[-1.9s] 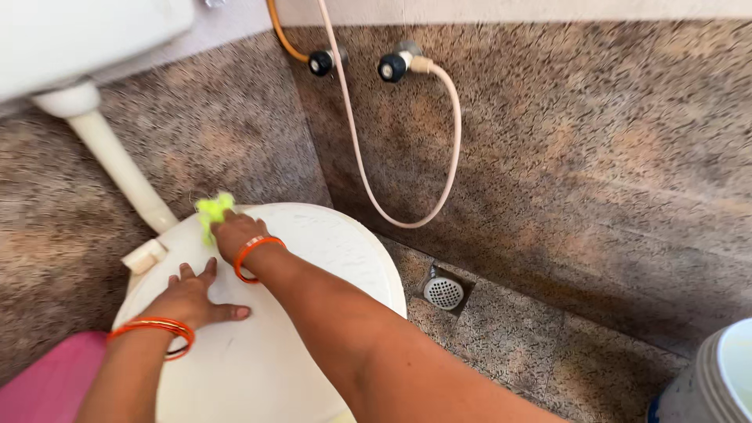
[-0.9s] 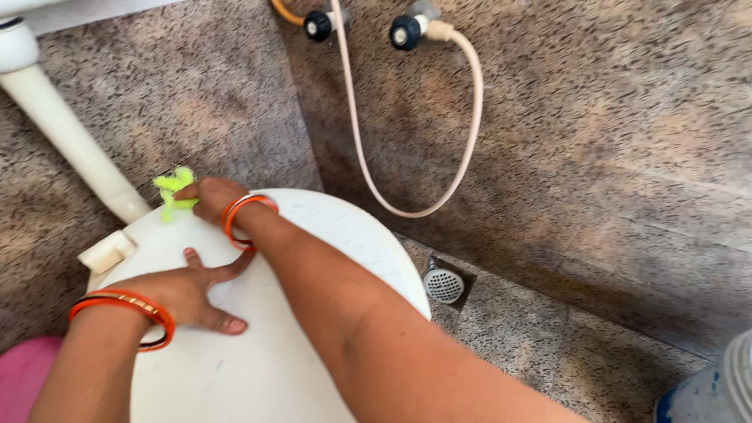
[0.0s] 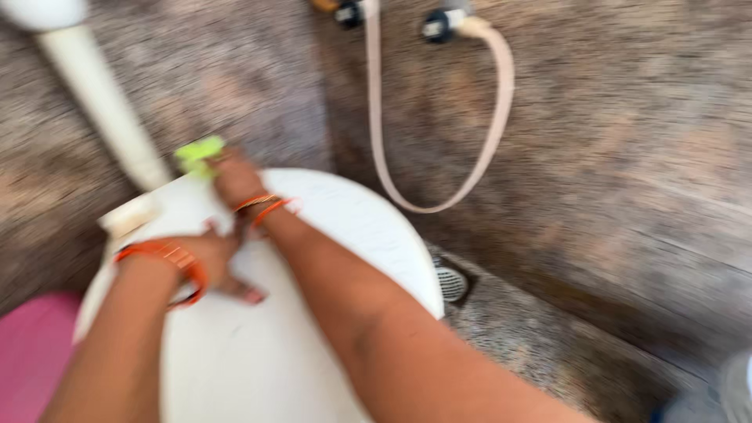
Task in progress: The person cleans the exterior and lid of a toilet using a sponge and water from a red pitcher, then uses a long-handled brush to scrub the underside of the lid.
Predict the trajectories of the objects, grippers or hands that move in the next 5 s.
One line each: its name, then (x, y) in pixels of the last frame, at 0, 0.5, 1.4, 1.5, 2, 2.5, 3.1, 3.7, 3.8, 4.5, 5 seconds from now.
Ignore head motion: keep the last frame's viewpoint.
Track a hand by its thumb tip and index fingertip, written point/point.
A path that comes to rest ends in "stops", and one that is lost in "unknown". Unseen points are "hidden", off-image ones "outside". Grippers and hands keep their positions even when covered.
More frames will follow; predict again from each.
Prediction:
lime green scrubbing sponge: (200, 155) (149, 174) (211, 159) (209, 171) (221, 164) (206, 170) (245, 168) (359, 162) (362, 158) (159, 413) outside
left hand: (258, 305)/(241, 223) (247, 302)/(233, 237) (258, 302)/(233, 223) (256, 302)/(232, 225) (250, 304)/(231, 222) (254, 304)/(233, 222) (261, 304)/(237, 223) (257, 288)/(200, 235) (224, 291)/(173, 245) outside outside
right hand: (220, 175)/(202, 157) (200, 189)/(177, 172) (235, 177)/(223, 167) (237, 183)/(216, 171) (237, 185)/(225, 175) (224, 189)/(204, 172) (262, 168)/(267, 166) (362, 184)/(366, 189) (360, 192)/(361, 183) outside outside

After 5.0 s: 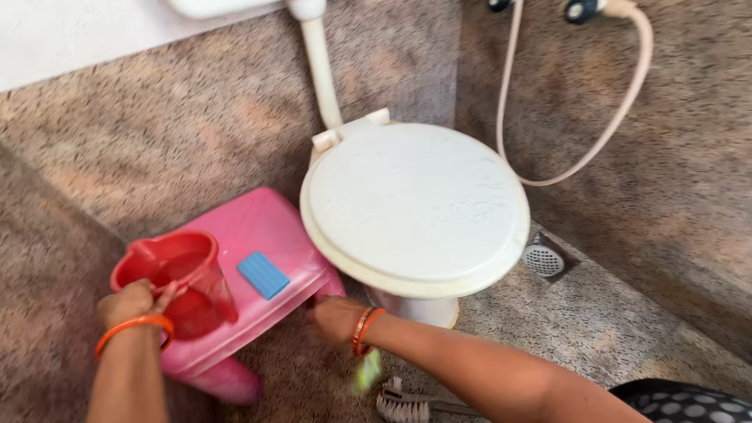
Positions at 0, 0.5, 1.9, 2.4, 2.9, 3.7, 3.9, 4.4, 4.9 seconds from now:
red plastic pitcher: (179, 286) (205, 241) (305, 144) (285, 102) (266, 106) (239, 116) (236, 113) (274, 99) (303, 89)
left hand: (148, 282)/(152, 286) (168, 207)/(170, 218) (279, 117)/(273, 104) (258, 75)/(245, 60) (242, 89)/(227, 72) (206, 87)/(191, 82) (206, 81)/(189, 71) (251, 68)/(235, 56) (281, 73)/(257, 51)
right hand: (315, 334)/(321, 327) (324, 237)/(311, 226) (347, 213)/(351, 189) (369, 193)/(374, 173) (319, 181)/(320, 159) (343, 168)/(356, 147) (327, 180)/(332, 156) (322, 196)/(329, 164) (329, 190)/(338, 183)

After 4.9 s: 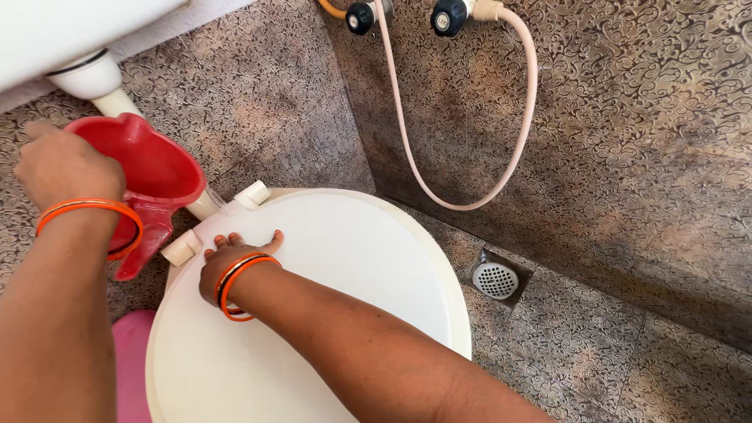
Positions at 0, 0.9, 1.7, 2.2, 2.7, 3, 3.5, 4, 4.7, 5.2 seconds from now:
red plastic pitcher: (139, 182) (138, 299) (251, 253) outside hidden hidden (361, 370) (189, 336) outside outside
left hand: (101, 166)/(47, 148) (95, 228)/(72, 211) (183, 165)/(156, 143) (269, 219)/(269, 213) (308, 213)/(326, 222) (336, 236)/(346, 235) (344, 252)/(336, 244) (250, 324)/(218, 313) outside/(337, 348) outside/(330, 353)
right hand: (222, 297)/(237, 276) (285, 344)/(277, 301) (372, 353)/(368, 290) (391, 314)/(322, 258) (486, 216)/(433, 191) (412, 276)/(378, 268) (262, 118)/(250, 151) (246, 121)/(239, 135) (580, 283)/(572, 271) (567, 391)/(553, 374)

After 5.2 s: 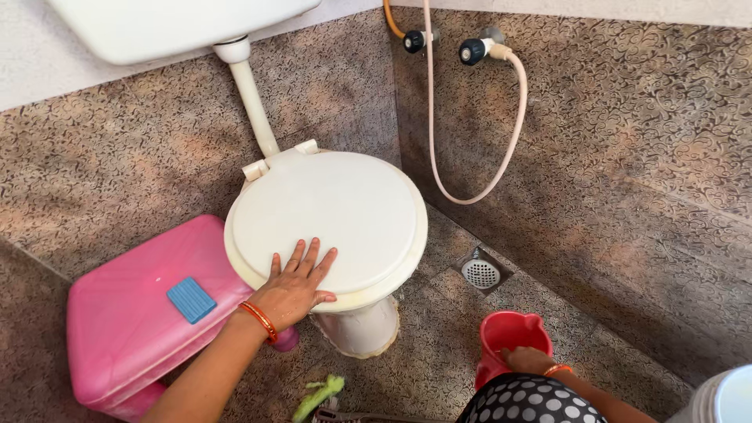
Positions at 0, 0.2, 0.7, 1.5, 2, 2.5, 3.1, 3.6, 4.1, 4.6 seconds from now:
red plastic pitcher: (513, 344) (502, 333) stops
white toilet lid: (325, 222) (325, 222) (325, 222) (325, 222) (319, 178) (270, 92) (215, 35) (222, 37) (217, 28) (192, 15)
left hand: (336, 295)/(334, 251) (343, 293)/(340, 250) (360, 291)/(346, 245) (365, 291)/(351, 244) (315, 214)/(324, 186) (227, 62)/(225, 60) (163, 107)/(154, 46) (187, 129)/(192, 91) (226, 137)/(232, 105) (253, 158)/(255, 162)
right hand: (509, 365)/(503, 353) (491, 312)/(499, 312) (326, 206)/(306, 207) (351, 203)/(350, 212) (374, 123)/(372, 122) (254, 83)/(249, 31) (225, 37)/outside (227, 88)/(204, 39) (260, 78)/(233, 52) (300, 165)/(300, 171)

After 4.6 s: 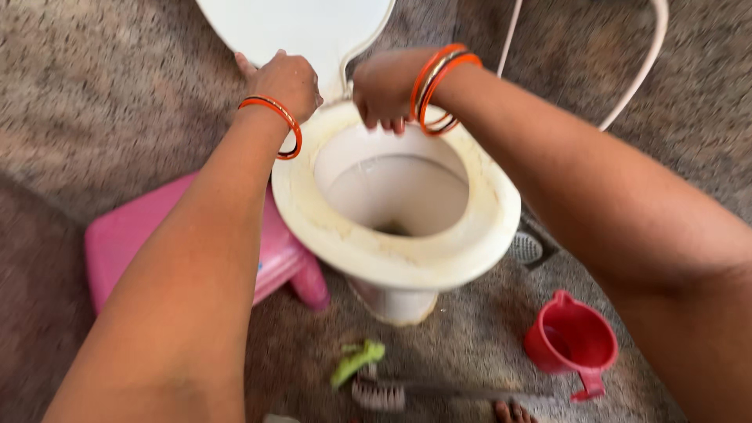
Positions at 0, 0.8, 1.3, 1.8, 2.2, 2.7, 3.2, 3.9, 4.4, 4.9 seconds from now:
lime green scrubbing sponge: (357, 361) (357, 361) (357, 361) (330, 354) (286, 391) (286, 391) hidden hidden hidden hidden
long-handled grey toilet brush: (452, 392) (452, 392) (452, 392) (418, 370) (350, 375) (265, 270) (245, 260) outside outside outside
left hand: (312, 100)/(313, 105) (257, 144)/(271, 124) (241, 157)/(253, 139) (232, 144)/(237, 125) (270, 120)/(272, 86) (243, 110)/(243, 75) (241, 87)/(230, 50) (288, 49)/outside outside outside
right hand: (379, 117)/(374, 124) (346, 355)/(340, 342) (413, 375)/(420, 352) (418, 366)/(421, 361) (357, 337)/(349, 323) (313, 270)/(279, 233) (292, 265)/(269, 215) outside outside outside

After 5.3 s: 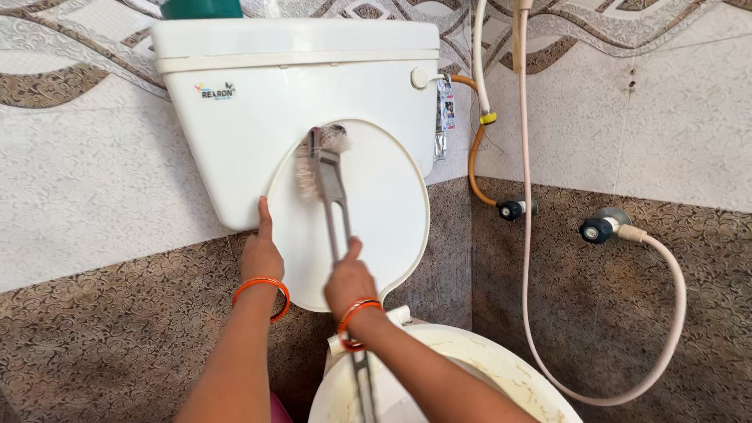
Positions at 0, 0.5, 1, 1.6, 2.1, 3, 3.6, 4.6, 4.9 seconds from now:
long-handled grey toilet brush: (345, 268) (359, 266) (376, 306) (375, 319) (372, 262) (388, 287) (384, 285) (370, 285) (387, 258)
left hand: (265, 247)/(262, 198) (267, 251)/(265, 202) (266, 257)/(259, 202) (269, 262)/(262, 203) (268, 267)/(258, 206) (269, 268)/(257, 208) (261, 265)/(243, 209) (262, 295)/(274, 236) (254, 287)/(274, 234)
right hand: (340, 274)/(359, 243) (355, 247)/(375, 243) (378, 291)/(389, 284) (379, 305)/(397, 295) (364, 264)/(381, 239) (382, 278)/(402, 260) (375, 291)/(400, 263) (359, 274)/(370, 255) (378, 256)/(385, 236)

